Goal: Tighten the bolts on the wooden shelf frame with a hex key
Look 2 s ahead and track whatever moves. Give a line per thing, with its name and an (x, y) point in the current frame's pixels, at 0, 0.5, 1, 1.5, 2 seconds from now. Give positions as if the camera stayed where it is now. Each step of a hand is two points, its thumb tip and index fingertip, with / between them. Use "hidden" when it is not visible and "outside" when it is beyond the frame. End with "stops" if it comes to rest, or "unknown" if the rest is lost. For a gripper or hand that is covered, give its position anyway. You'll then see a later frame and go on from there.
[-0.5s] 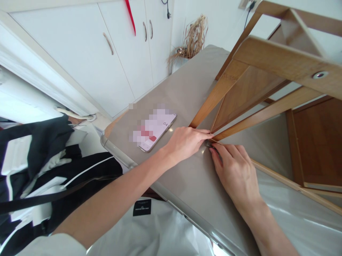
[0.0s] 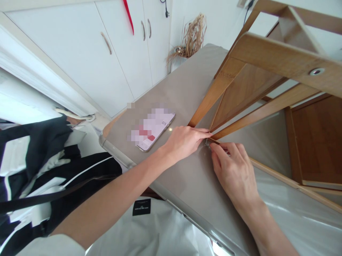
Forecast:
right hand: (215, 152)/(211, 148) (215, 150)/(211, 146) (214, 149)/(210, 146) (211, 148)/(208, 145) (214, 144)/(207, 145)

